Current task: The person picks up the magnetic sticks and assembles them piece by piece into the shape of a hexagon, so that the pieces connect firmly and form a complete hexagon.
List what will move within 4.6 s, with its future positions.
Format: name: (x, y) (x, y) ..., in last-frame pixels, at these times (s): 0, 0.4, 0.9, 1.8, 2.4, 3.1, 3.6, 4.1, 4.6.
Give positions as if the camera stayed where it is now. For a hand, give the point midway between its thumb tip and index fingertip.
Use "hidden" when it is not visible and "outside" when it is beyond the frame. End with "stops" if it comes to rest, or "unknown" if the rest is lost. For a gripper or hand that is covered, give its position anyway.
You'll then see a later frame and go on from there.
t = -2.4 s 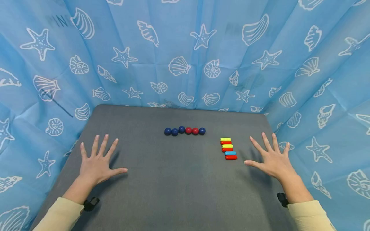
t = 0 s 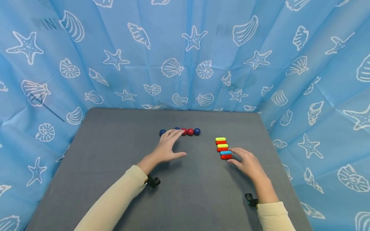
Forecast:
dark blue magnetic ball: (197, 132) (197, 132) (197, 132) (199, 134) (187, 151) (166, 162) stops
left hand: (189, 142) (199, 137) (203, 134) (204, 134) (192, 150) (171, 162) stops
right hand: (233, 156) (231, 156) (231, 157) (232, 159) (231, 158) (229, 158) (229, 159) (231, 163) (225, 162)

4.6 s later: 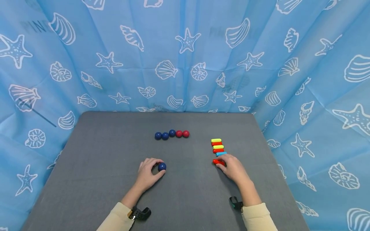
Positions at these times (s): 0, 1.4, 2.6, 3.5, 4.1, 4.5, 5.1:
red magnetic stick: (219, 162) (189, 161) (172, 166) (167, 168) (166, 166) stops
right hand: (221, 163) (190, 161) (174, 165) (174, 165) (187, 145) (189, 138) (188, 134)

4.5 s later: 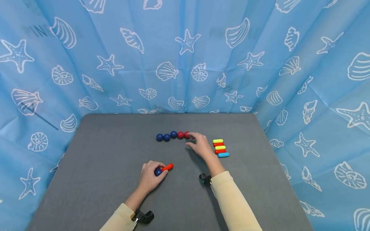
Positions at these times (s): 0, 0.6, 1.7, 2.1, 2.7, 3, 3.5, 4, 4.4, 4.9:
dark blue magnetic ball: (158, 172) (157, 171) (158, 172) (158, 171) (157, 171) (157, 171) (157, 172) (168, 184) stops
red magnetic ball: (187, 135) (187, 135) (187, 147) (186, 151) (179, 161) (177, 162) (176, 163) stops
right hand: (191, 139) (189, 135) (189, 146) (188, 151) (182, 161) (180, 163) (178, 163) (178, 164) (182, 160) (193, 157)

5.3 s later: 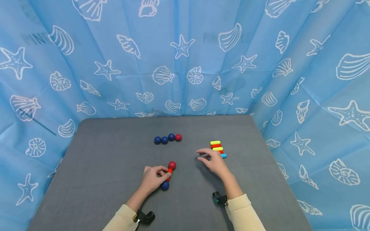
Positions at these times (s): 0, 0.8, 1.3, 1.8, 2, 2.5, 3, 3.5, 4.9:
light blue magnetic stick: (223, 156) (223, 156) (221, 155) (222, 158) (220, 160) (212, 157) (202, 157) (194, 157) (178, 164)
right hand: (201, 156) (219, 154) (225, 156) (225, 160) (223, 160) (215, 157) (204, 158) (196, 158) (181, 164)

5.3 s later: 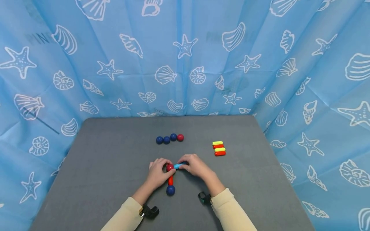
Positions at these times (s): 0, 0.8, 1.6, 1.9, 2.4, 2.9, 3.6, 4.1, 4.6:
red magnetic ball: (180, 137) (180, 137) (180, 137) (180, 137) (181, 137) (182, 140) (182, 149) (185, 158) (184, 162)
right hand: (182, 166) (186, 155) (188, 140) (185, 136) (184, 137) (185, 140) (185, 149) (188, 158) (187, 163)

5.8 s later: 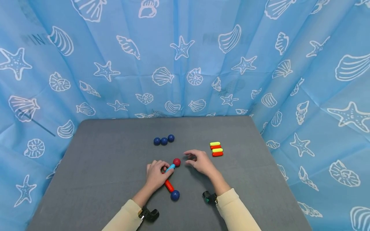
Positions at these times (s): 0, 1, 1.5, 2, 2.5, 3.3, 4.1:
red magnetic stick: (217, 154) (217, 154) (217, 155) (218, 159) (205, 159) (187, 160) (183, 161)
right hand: (189, 158) (217, 153) (220, 157) (220, 160) (208, 160) (189, 160) (184, 162)

